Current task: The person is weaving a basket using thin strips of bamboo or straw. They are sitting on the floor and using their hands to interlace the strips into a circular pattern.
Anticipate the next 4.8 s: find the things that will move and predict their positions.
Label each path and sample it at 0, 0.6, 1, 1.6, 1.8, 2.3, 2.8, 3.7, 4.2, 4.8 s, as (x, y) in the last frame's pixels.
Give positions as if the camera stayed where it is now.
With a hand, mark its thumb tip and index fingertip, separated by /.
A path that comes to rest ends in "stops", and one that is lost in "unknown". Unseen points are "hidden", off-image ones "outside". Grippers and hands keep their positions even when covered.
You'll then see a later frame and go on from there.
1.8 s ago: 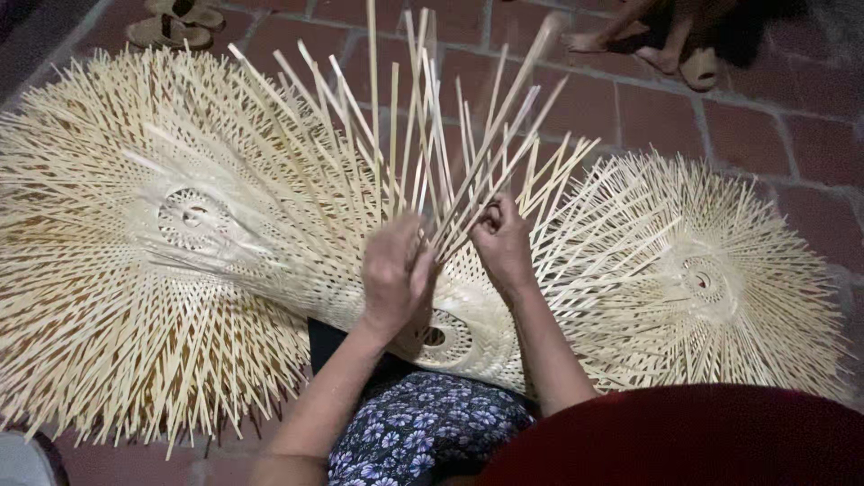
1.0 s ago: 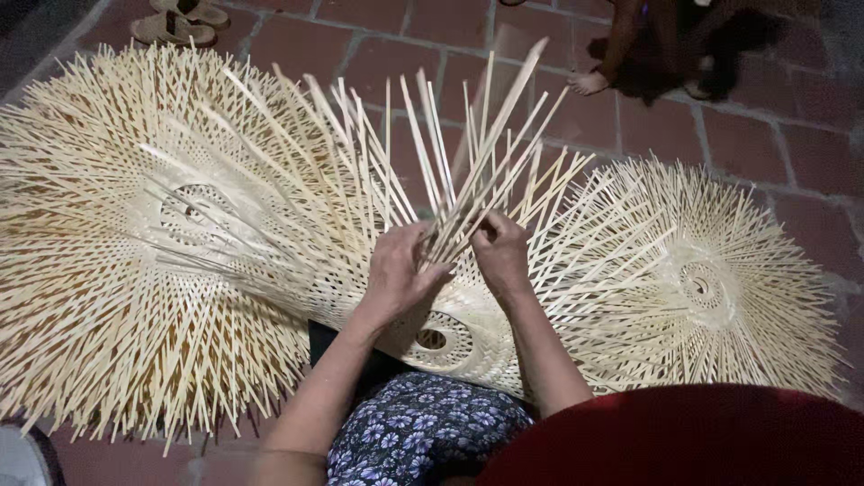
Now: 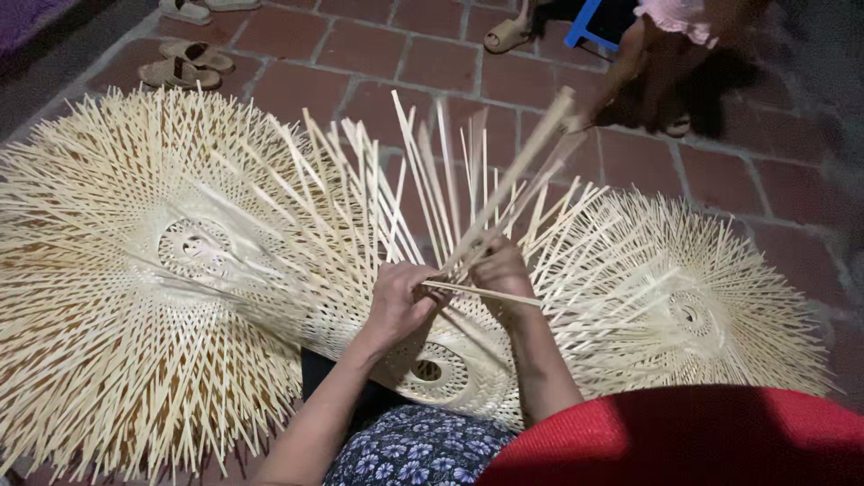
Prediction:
right hand: (463, 248)/(458, 230) (469, 261)/(473, 256) (438, 288)/(440, 272) (447, 282)/(445, 281) (463, 282)/(456, 261) (462, 257)/(459, 264) (466, 266)/(462, 274) (443, 288)/(441, 285) (486, 282)/(488, 274) (456, 252)/(465, 245)

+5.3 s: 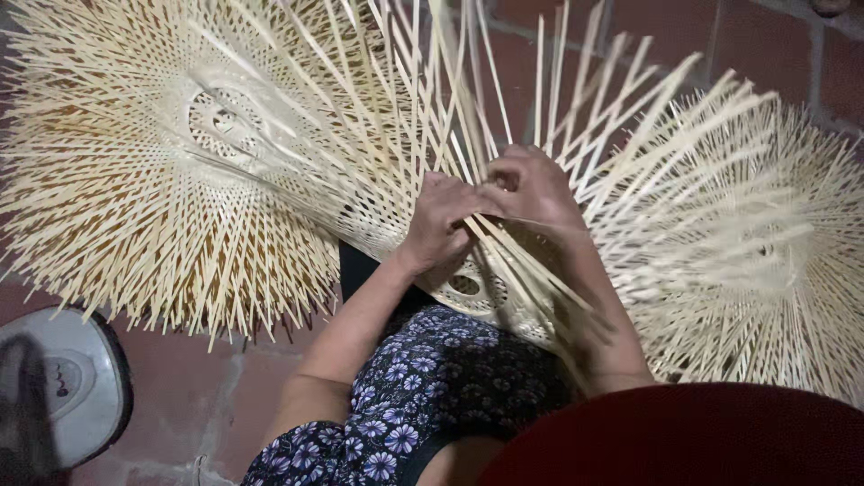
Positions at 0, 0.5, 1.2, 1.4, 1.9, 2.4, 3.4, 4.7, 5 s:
left hand: (491, 232)/(493, 214) (493, 212)/(481, 205) (495, 222)/(491, 214) (494, 226)/(490, 215) (493, 218)/(487, 211) (483, 219)/(474, 205) (479, 205)/(469, 205) (480, 206)/(472, 200) (481, 211)/(483, 208)
right hand: (473, 195)/(482, 176) (518, 176)/(525, 153) (482, 186)/(495, 186) (490, 178)/(502, 156) (481, 201)/(485, 195) (509, 178)/(520, 148) (514, 196)/(504, 194) (483, 170)/(477, 162) (472, 170)/(473, 165)

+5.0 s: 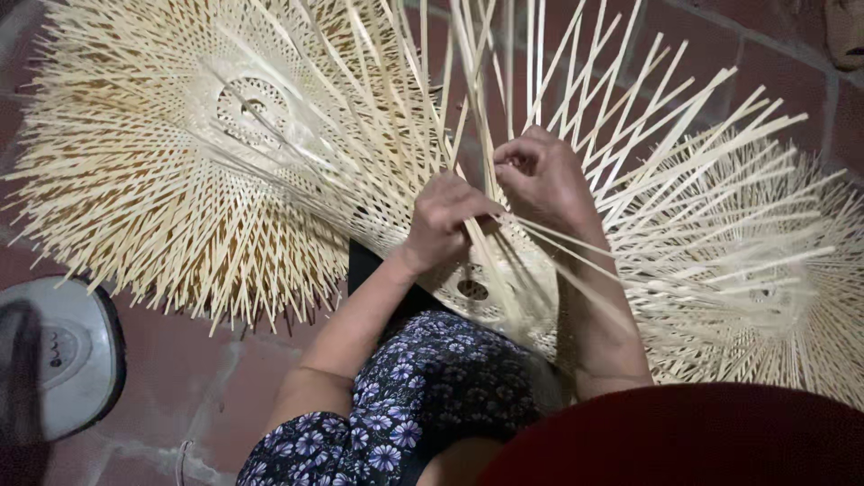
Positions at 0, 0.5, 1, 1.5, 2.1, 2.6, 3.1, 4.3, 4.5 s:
left hand: (500, 213)/(502, 210) (488, 204)/(485, 196) (489, 200)/(491, 197) (486, 190)/(483, 190) (503, 202)/(497, 197) (504, 208)/(501, 197) (496, 196)/(494, 194) (482, 195)/(480, 193) (472, 202)/(475, 198)
right hand: (494, 171)/(495, 166) (501, 179)/(502, 166) (478, 193)/(491, 192) (499, 186)/(499, 185) (512, 181)/(507, 159) (494, 174)/(506, 183) (499, 172)/(497, 162) (479, 190)/(492, 161) (485, 187)/(495, 186)

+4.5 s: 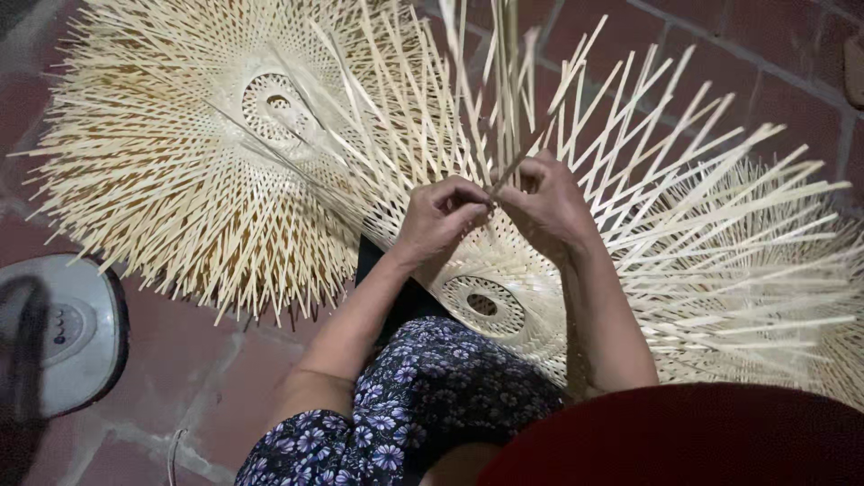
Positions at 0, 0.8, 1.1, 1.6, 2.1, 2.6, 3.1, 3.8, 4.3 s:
large woven bamboo disc: (498, 281) (495, 274) (497, 272) (496, 274) (494, 275) (495, 276) (490, 273) (288, 22) (388, 111)
woven bamboo disc with loose spokes: (763, 317) (763, 317) (763, 317) (763, 317) (763, 317) (763, 317) (763, 317) (763, 317) outside
left hand: (482, 205)/(484, 201) (481, 162)/(478, 94) (484, 169)/(484, 159) (493, 173)/(496, 167) (492, 176)/(494, 164) (499, 187)/(502, 165) (490, 172)/(483, 165) outside (482, 217)/(486, 212)
right hand: (496, 191)/(506, 191) (481, 193)/(484, 201) (491, 189)/(494, 191) (507, 175)/(506, 163) (503, 179)/(507, 177) (520, 184)/(520, 187) (575, 162)/(579, 148) (647, 305)/(653, 298) (687, 342)/(691, 338)

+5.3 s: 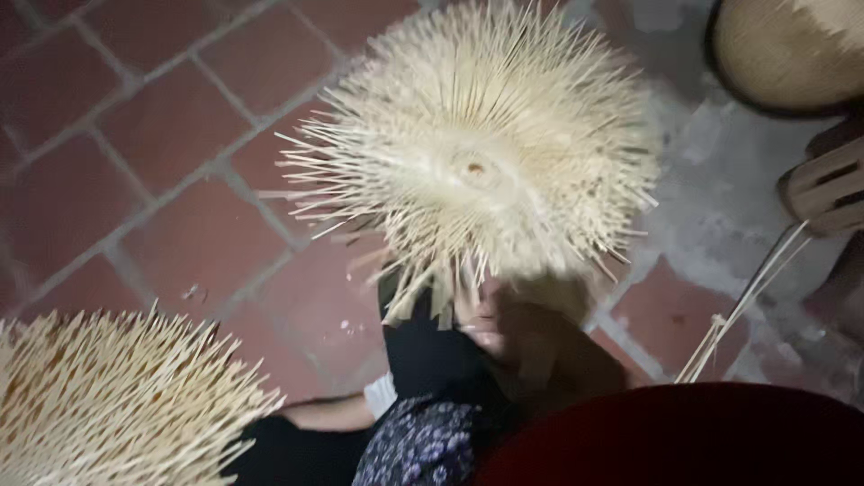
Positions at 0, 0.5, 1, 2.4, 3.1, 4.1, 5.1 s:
woven bamboo disc with loose spokes: (473, 169) (451, 180) (401, 97) (320, 428) (310, 417) (302, 394) (264, 423)
left hand: (310, 370)/(300, 359) (302, 378)/(286, 366) (285, 391)/(262, 380) (203, 374)/(201, 382) (189, 315)/(176, 314) (206, 366)/(175, 376) (217, 341)/(185, 327)
right hand: (455, 253)/(457, 225) (493, 227)/(507, 219) (457, 98)/(460, 90) (351, 327)/(353, 290) (305, 246)/(288, 262) (259, 335)/(241, 304) (259, 316)/(247, 293)

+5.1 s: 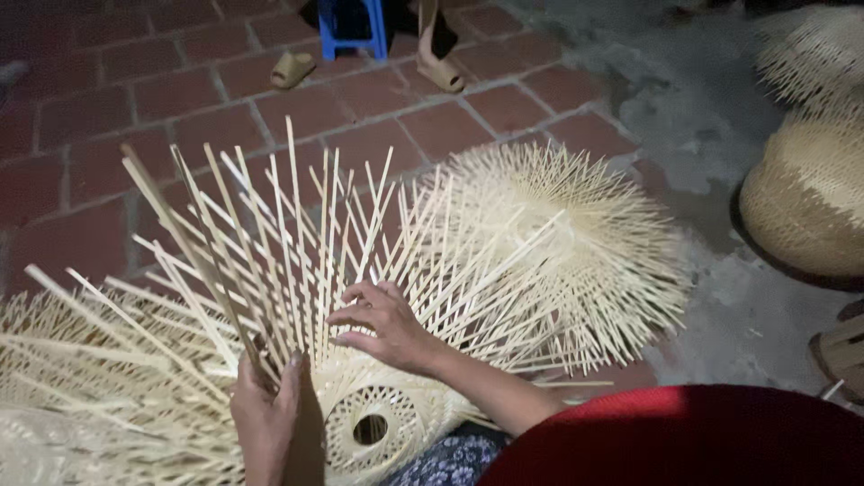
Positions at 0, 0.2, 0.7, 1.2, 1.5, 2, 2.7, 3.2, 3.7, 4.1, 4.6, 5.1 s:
left hand: (294, 357)/(272, 340) (294, 356)/(271, 338) (290, 362)/(266, 339) (305, 343)/(272, 321) (302, 341)/(256, 307) (332, 347)/(321, 334) (337, 348)/(337, 335) (265, 429)/(315, 388) (315, 384)/(337, 371) (328, 341)/(322, 330) (331, 331)/(333, 320) (343, 331)/(342, 329)
right hand: (336, 343)/(330, 322) (336, 342)/(331, 322) (340, 343)/(333, 323) (341, 341)/(339, 323) (342, 335)/(340, 321) (338, 338)/(345, 339) (348, 322)/(340, 307) (334, 321)/(333, 306) (336, 343)/(338, 323) (350, 344)/(340, 336) (338, 313)/(336, 304) (320, 329)/(317, 326)

